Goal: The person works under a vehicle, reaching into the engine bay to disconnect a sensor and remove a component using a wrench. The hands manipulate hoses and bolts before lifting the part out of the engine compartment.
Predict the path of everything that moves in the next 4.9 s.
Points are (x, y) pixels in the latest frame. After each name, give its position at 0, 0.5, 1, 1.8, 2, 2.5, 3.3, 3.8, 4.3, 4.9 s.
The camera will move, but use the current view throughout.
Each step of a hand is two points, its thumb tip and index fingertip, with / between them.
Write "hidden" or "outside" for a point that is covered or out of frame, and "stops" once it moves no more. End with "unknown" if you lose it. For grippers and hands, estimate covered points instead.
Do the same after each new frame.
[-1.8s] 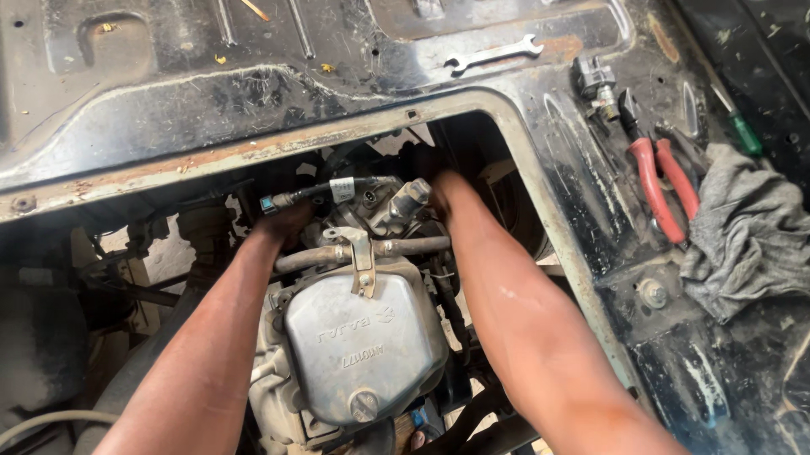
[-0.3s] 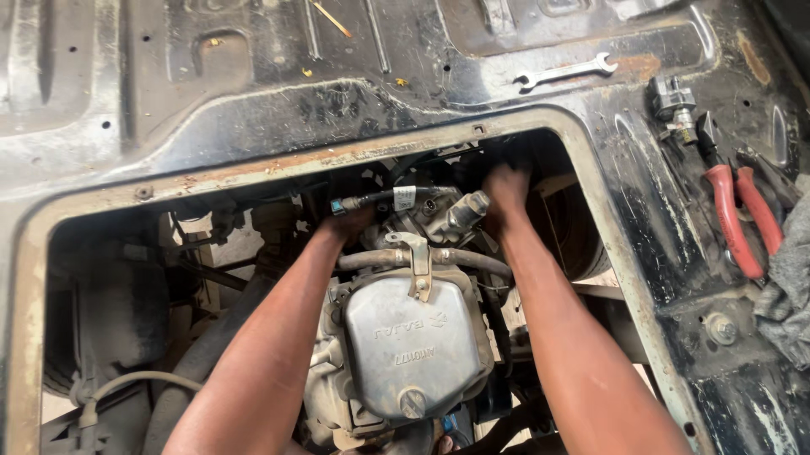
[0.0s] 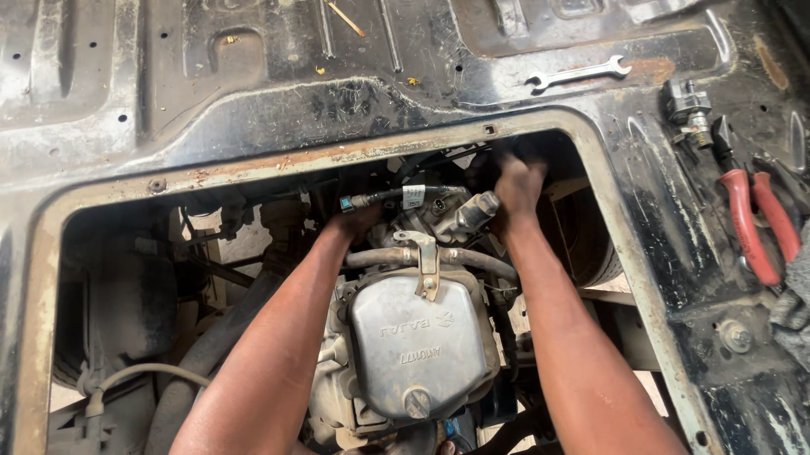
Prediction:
left hand: (357, 193)/(375, 197) (354, 214)/(365, 196) (352, 206)/(370, 197) (358, 197)/(377, 203) (366, 201)/(379, 213) (370, 203)/(378, 215) (371, 202)/(378, 215) (372, 204)/(377, 218) (374, 207)/(376, 223) (373, 209)/(374, 225)
right hand: (491, 164)/(490, 174) (483, 176)/(485, 184) (488, 162)/(489, 173) (494, 154)/(493, 167) (484, 180)/(488, 189) (495, 154)/(495, 167) (491, 156)/(490, 171) (491, 173)/(486, 182) (505, 150)/(496, 149) (477, 164)/(476, 163)

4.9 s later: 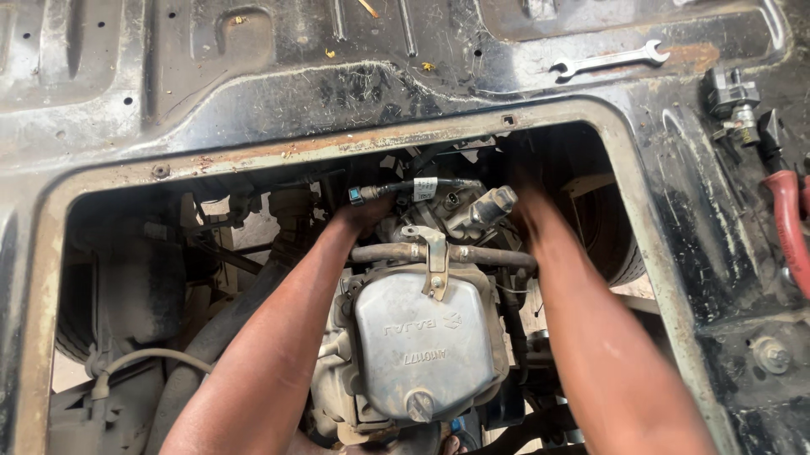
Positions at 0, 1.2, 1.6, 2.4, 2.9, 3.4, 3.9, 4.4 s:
left hand: (388, 197)/(388, 213) (390, 201)/(388, 212) (389, 200)/(381, 223) (378, 188)/(387, 202) (359, 213)/(381, 198) (358, 216)/(375, 199) (353, 200)/(377, 191) (381, 191)/(381, 205)
right hand: (496, 153)/(495, 153) (518, 154)/(517, 163) (501, 151)/(504, 147) (519, 145)/(516, 140) (511, 160)/(498, 161) (494, 152)/(486, 158) (518, 145)/(507, 157) (507, 165)/(501, 180)

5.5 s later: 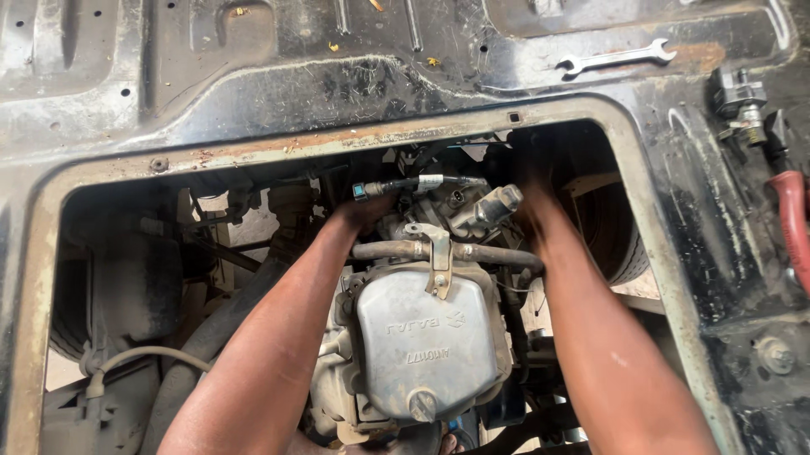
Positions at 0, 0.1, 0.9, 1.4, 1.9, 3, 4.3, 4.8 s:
long chrome ring wrench: hidden hidden hidden (556, 184) (543, 222) (492, 183) stops
left hand: (395, 191)/(393, 201) (394, 192)/(387, 208) (394, 196)/(394, 209) (401, 185)/(398, 188) (400, 190)/(399, 201) (373, 196)/(372, 209) (372, 199)/(378, 204) (370, 185)/(381, 193)
right hand: (515, 147)/(505, 162) (520, 142)/(507, 156) (544, 130)/(530, 143) (569, 167)/(551, 184) (463, 218)/(511, 209) (482, 234)/(492, 171) stops

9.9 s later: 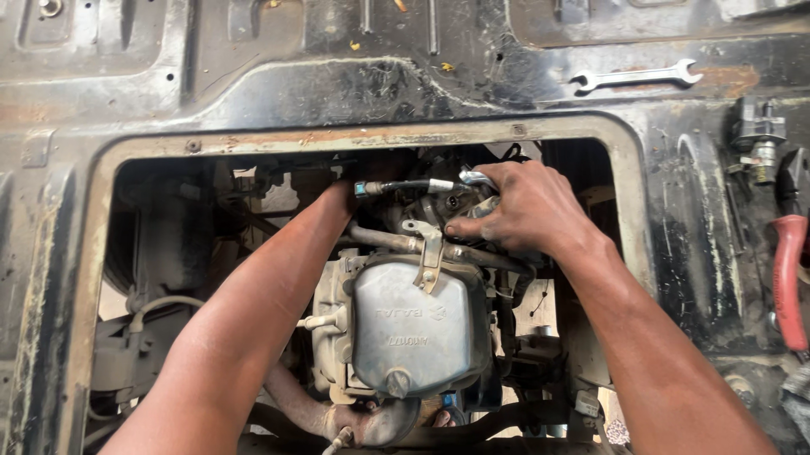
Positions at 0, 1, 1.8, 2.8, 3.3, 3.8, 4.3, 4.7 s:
left hand: (405, 160)/(409, 162) (407, 156)/(411, 158) (392, 179)/(397, 184) (393, 188)/(397, 182) (391, 187)/(396, 178) (391, 190)/(397, 176) stops

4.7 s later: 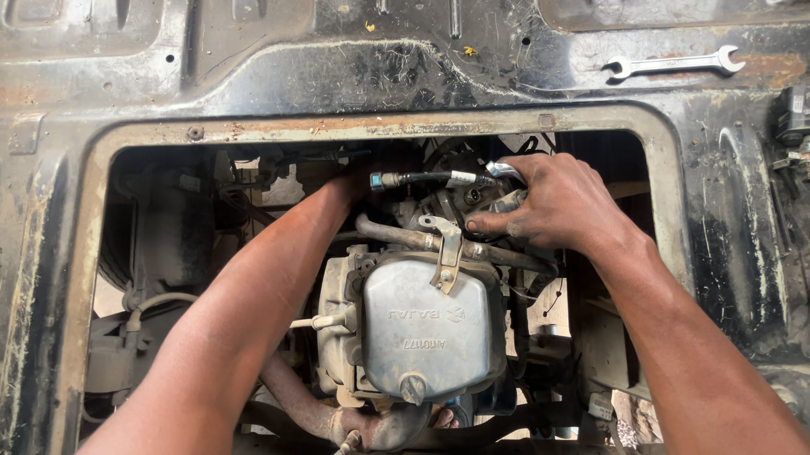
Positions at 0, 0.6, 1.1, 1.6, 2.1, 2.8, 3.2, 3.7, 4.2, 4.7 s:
metal throttle body with attached fuel hose: (473, 196) (474, 198) (468, 193) (495, 201) (521, 206) (583, 199) (594, 17) outside outside outside
long chrome ring wrench: (502, 171) (502, 173) (535, 134) (602, 148) (614, 182) outside (733, 84) (711, 14) (761, 36) (752, 3)
small chrome socket tool: hidden hidden hidden hidden (356, 196) (389, 142) outside outside (369, 115) (367, 55)
left hand: (390, 191)/(400, 169) (386, 189)/(400, 163) (392, 153)/(398, 163) (394, 204)/(374, 201) (354, 237)/(360, 215) (393, 189)/(408, 175) (419, 11)/(422, 12) (401, 25)/(402, 20) (395, 129)/(350, 101) (393, 71)/(354, 40)
right hand: (475, 232)/(507, 180) (476, 232)/(512, 177) (506, 175)/(521, 165) (556, 194)/(552, 186) (594, 228)/(593, 197) (792, 244)/(786, 205) outside outside (762, 37)/outside (469, 189)/(481, 192)

